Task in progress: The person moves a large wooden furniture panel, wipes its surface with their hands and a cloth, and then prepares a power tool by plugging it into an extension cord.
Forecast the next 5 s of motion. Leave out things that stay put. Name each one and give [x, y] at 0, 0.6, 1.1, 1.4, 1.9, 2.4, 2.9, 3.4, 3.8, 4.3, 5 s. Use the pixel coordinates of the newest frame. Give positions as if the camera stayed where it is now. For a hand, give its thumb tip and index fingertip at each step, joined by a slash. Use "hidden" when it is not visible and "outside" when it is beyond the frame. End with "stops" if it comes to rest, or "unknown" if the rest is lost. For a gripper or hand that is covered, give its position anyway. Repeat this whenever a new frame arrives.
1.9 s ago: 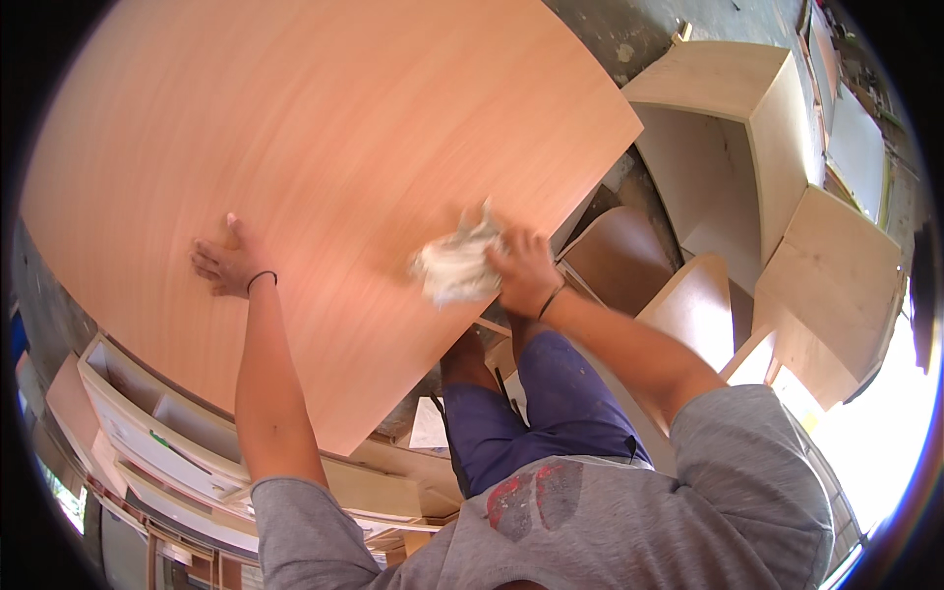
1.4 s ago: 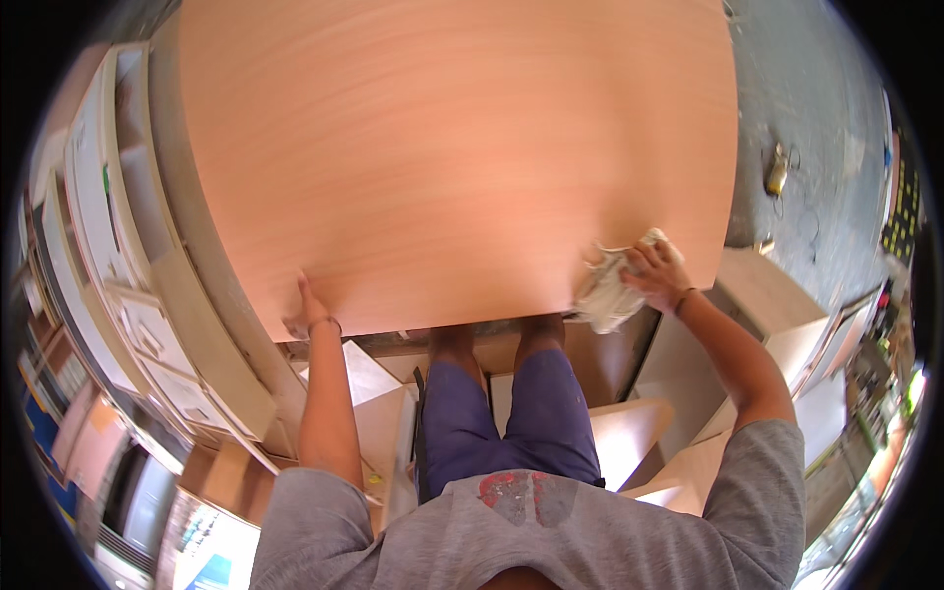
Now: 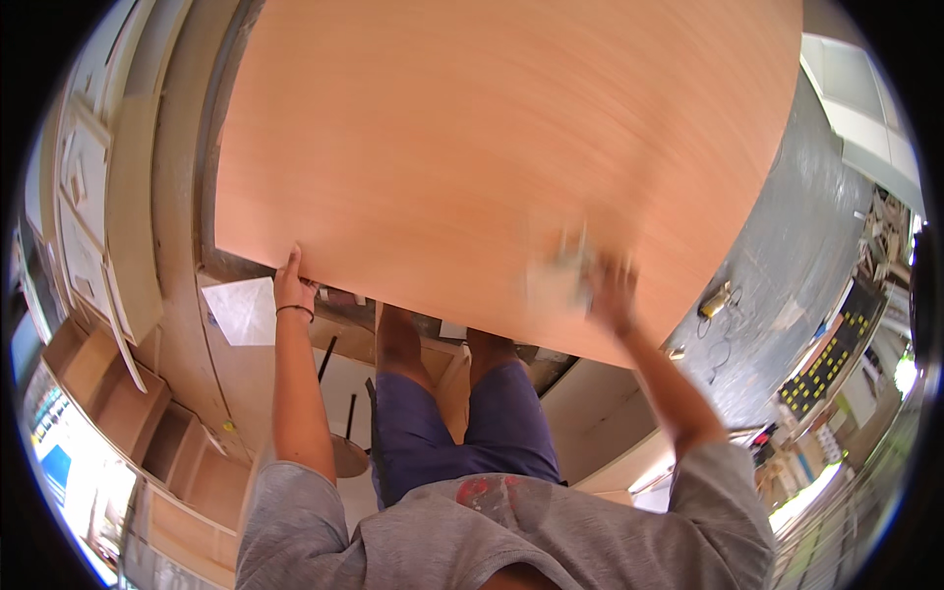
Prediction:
white wiping cloth: [561, 274] [510, 3] [529, 322] [469, 55] [539, 333] [310, 216] [306, 250] [263, 231] [259, 199] [238, 205] [311, 143]
left hand: [293, 245]/[303, 246] [311, 244]/[321, 244] [314, 245]/[319, 250] [320, 243]/[328, 245] [260, 236]/[280, 210] [298, 203]/[316, 184] [308, 208]/[327, 192] [311, 208]/[329, 188] [256, 228]/[286, 199] [281, 193]/[295, 182] [275, 215]/[288, 199]
right hand: [590, 287]/[584, 263] [548, 26]/outside [563, 317]/[548, 303] [501, 63]/[500, 30] [565, 330]/[552, 315] [346, 192]/[322, 185] [317, 221]/[304, 217] [286, 209]/[269, 206] [291, 197]/[245, 188] [262, 185]/[233, 188] [333, 155]/[324, 126]

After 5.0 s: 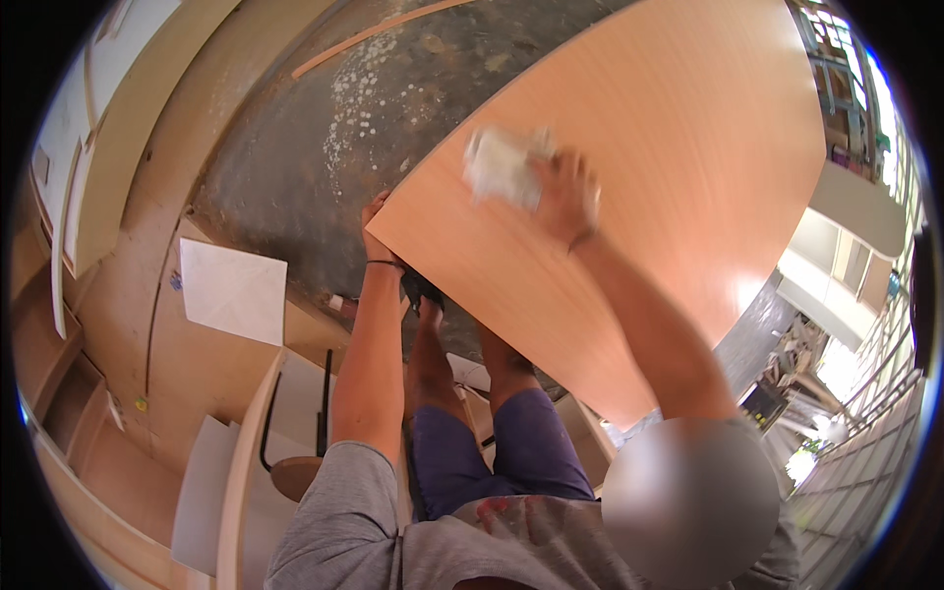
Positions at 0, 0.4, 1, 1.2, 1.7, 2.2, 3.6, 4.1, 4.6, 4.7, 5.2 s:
white wiping cloth: [506, 165] [483, 199] [611, 8] [663, 10] [527, 234] [590, 184] [635, 242] [680, 235] [601, 346] [628, 322] [702, 282]
left hand: [380, 201]/[397, 189] [383, 203]/[407, 198] [368, 208]/[387, 206] [368, 202]/[389, 200] [382, 217]/[406, 219] [370, 214]/[394, 217] [274, 178]/[269, 183] [586, 150]/[586, 96] [568, 135]/[569, 82] [573, 137]/[573, 85] [555, 161]/[555, 98]
right hand: [526, 192]/[534, 161] [516, 215]/[508, 188] [625, 40]/[633, 15] [657, 46]/[680, 26] [538, 255]/[540, 226] [602, 211]/[606, 182] [638, 273]/[646, 247] [684, 260]/[695, 239] [607, 370]/[610, 344] [632, 348]/[640, 319] [693, 301]/[709, 292]

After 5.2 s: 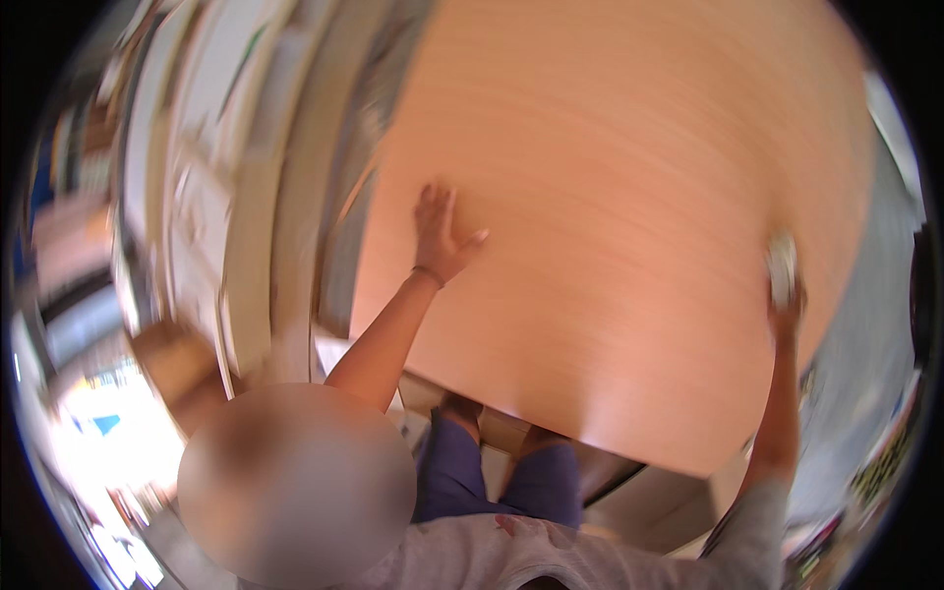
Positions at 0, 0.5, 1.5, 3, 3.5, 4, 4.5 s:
white wiping cloth: [782, 268] [656, 358] [304, 351] outside outside outside outside
left hand: [484, 238]/[449, 188] [387, 328]/[390, 328] [420, 303]/[434, 288] [389, 290]/[386, 297] [422, 277]/[427, 282] [452, 369]/[431, 354] [555, 382]/[532, 349]
right hand: [775, 299]/[795, 278] [678, 360]/[712, 327] [411, 334]/[407, 305] [569, 558]/[590, 550] outside [531, 572]/[527, 567] [538, 572]/[534, 575]

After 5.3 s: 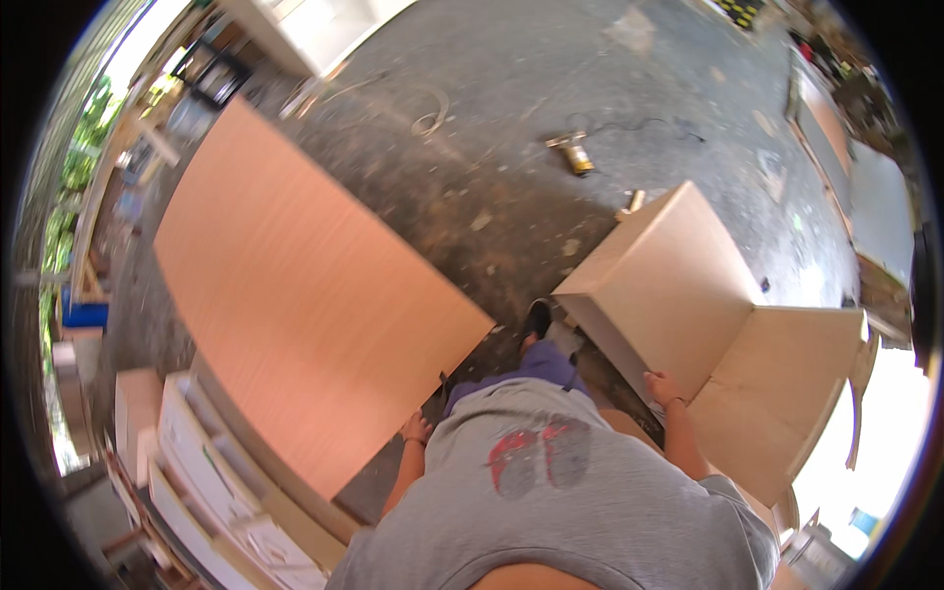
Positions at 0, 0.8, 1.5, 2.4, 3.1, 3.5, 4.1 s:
yellow and black trim router: [574, 153] [574, 153] [574, 153] [574, 153] [567, 161] [621, 95] [658, 87]
left hand: [420, 406]/[418, 407] [455, 265]/[447, 270] [507, 111]/[489, 116] [527, 105]/[512, 91] [520, 97]/[506, 85] [538, 115]/[514, 113] [548, 109]/[529, 130]
right hand: [644, 373]/[647, 376] [623, 370]/[623, 377] [604, 251]/[604, 262] [578, 172]/[566, 174] [573, 166]/[563, 167] [629, 98]/[613, 99] [665, 50]/[648, 56]

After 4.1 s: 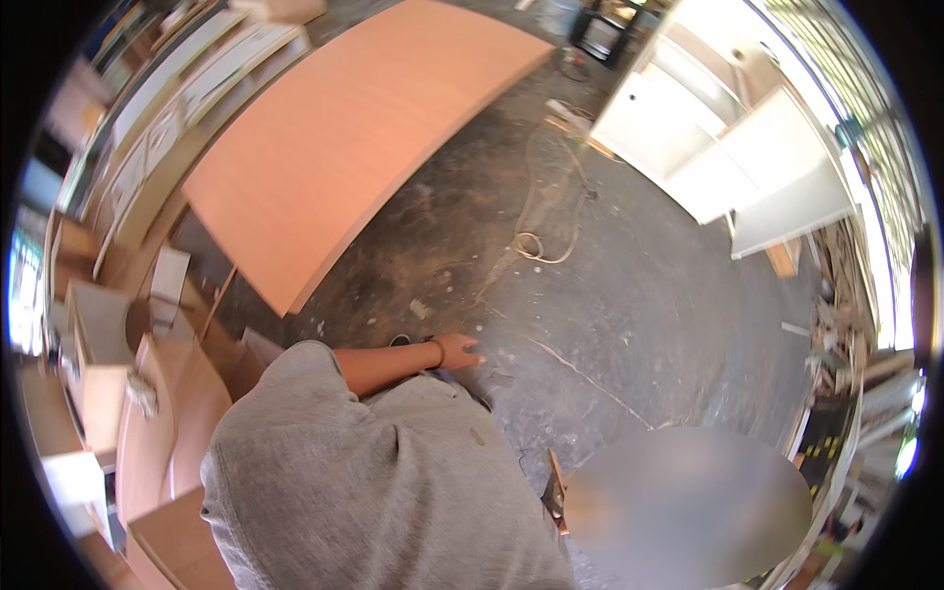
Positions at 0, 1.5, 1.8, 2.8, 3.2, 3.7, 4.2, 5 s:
yellow and black trim router: [558, 494] [506, 362] [506, 363] [503, 314] [504, 317] [474, 314] [441, 317] [457, 333]
left hand: [485, 362]/[472, 343] [508, 370]/[532, 337] [518, 355]/[534, 336] [500, 292]/[541, 274] [501, 331]/[527, 279] [467, 318]/[491, 280] [454, 360]/[426, 303] [431, 323]/[443, 284]
right hand: [602, 505]/[598, 483] [461, 362]/[490, 304] [456, 362]/[482, 305] [444, 336]/[460, 290] [448, 324]/[470, 274] [429, 323]/[448, 274] [398, 339]/[406, 305] [401, 350]/[425, 305]

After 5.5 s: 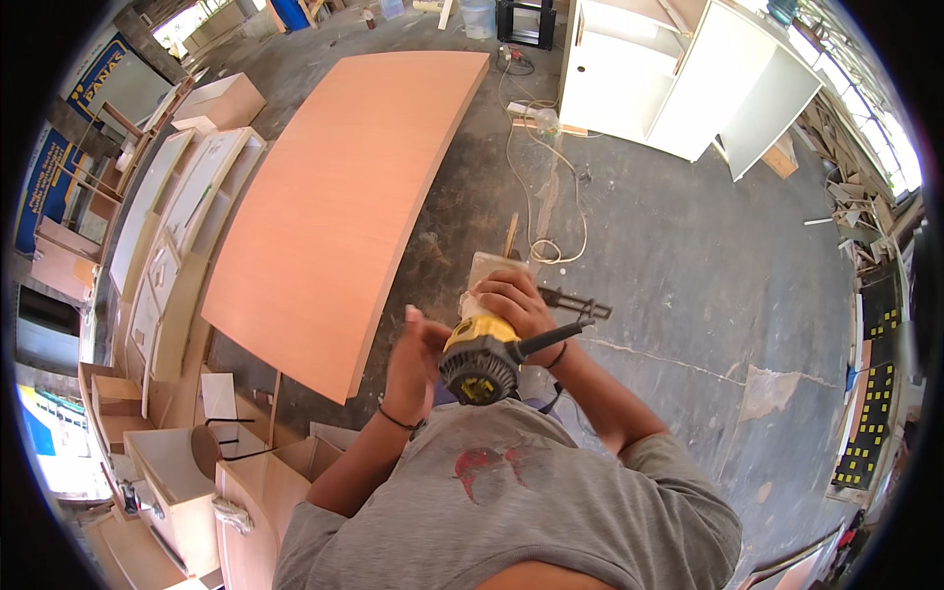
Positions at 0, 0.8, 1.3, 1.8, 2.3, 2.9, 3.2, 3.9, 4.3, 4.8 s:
yellow and black trim router: [482, 342] [431, 245] [447, 276] [475, 311] [469, 294] [463, 313] [459, 303] [476, 258] [515, 198] [518, 189]
white extension cord with power strip: [546, 240] [546, 240] [546, 240] [544, 256] [554, 300] [545, 259] [539, 251] [559, 199] [554, 172] [555, 162]
left hand: [408, 314]/[444, 321] [426, 229]/[451, 247] [449, 270]/[454, 282] [484, 307]/[469, 314] [476, 295]/[461, 292] [470, 312]/[452, 312] [465, 302]/[448, 301] [485, 255]/[476, 260] [519, 192]/[519, 202] [527, 184]/[513, 192]
right hand: [483, 332]/[481, 297] [545, 244]/[553, 229] [568, 277]/[566, 278] [525, 266]/[537, 261] [631, 411]/[634, 413] [539, 267]/[545, 267] [579, 374]/[582, 377] [623, 401]/[629, 404] [593, 233]/[595, 237] [546, 165]/[545, 165]

